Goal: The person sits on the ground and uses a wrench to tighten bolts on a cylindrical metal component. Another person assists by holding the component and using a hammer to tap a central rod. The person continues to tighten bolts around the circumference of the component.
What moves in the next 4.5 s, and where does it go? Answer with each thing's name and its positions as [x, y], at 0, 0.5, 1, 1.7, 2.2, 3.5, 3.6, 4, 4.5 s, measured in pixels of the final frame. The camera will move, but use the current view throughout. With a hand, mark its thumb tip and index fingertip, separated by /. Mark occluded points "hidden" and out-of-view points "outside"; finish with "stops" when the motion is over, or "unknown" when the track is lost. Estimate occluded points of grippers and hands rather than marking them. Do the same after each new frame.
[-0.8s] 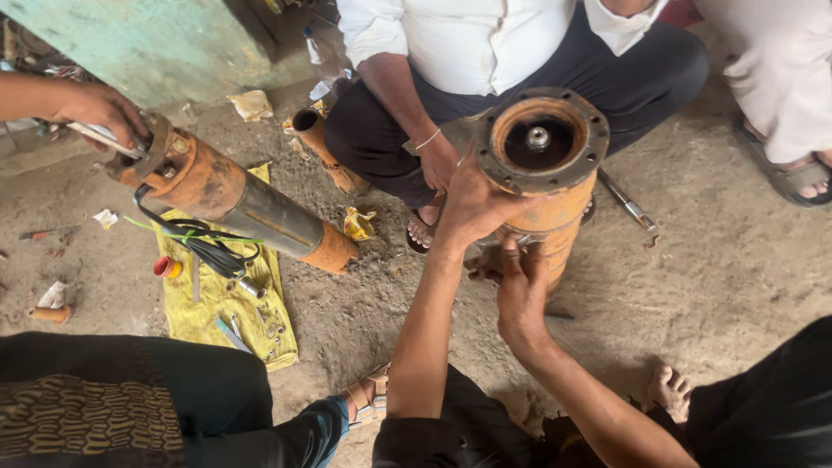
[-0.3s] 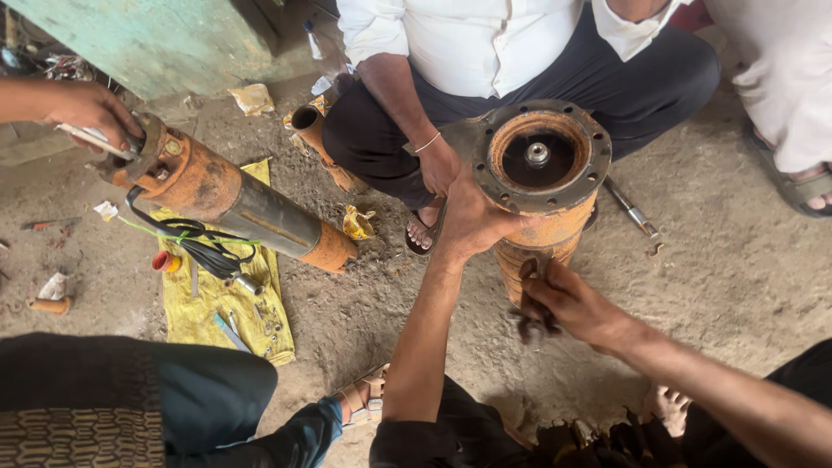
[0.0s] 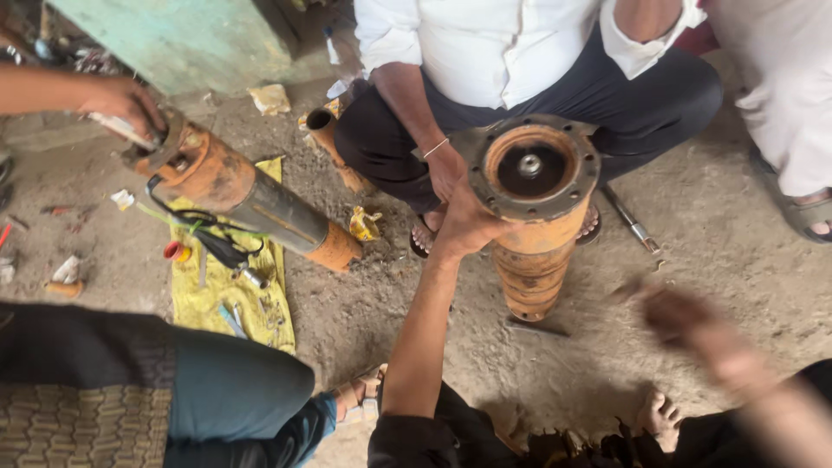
rusty orange flanged pump cylinder: [536, 218] [533, 223] [532, 220] [534, 218] [534, 216] [520, 207] [509, 203] [539, 226] [525, 228]
bunch of metal wrenches: [653, 302] [509, 302] [513, 309] [510, 312] [519, 304] [529, 348] [529, 343] [516, 301] [509, 295]
left hand: [523, 224]/[518, 166] [532, 218]/[514, 150] [535, 217]/[495, 132] [570, 251]/[487, 166] [561, 243]/[490, 170] [610, 178]/[577, 149] [606, 179]/[573, 151] [602, 158]/[560, 119] [578, 196]/[554, 116]
right hand: [648, 290]/[621, 299] [508, 292]/[491, 287] [510, 297]/[491, 290] [512, 289]/[498, 282] [551, 272]/[518, 288] [513, 317]/[508, 327] [514, 315]/[513, 327] [512, 286]/[513, 292] [485, 286]/[497, 264]

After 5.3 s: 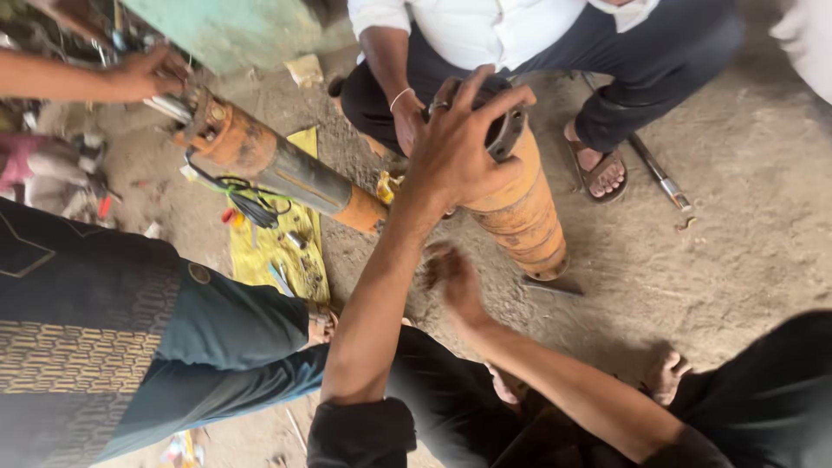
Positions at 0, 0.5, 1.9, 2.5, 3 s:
bunch of metal wrenches: [437, 265] [517, 259] [537, 258] [571, 201] [558, 262]
left hand: [509, 167]/[522, 95] [471, 171]/[509, 113] [425, 205]/[408, 184] [577, 400]/[589, 381] [511, 263]/[515, 243]
right hand: [438, 254]/[427, 257] [521, 249]/[503, 251] [541, 250]/[526, 246] [557, 199]/[562, 199] [564, 279]/[550, 265]

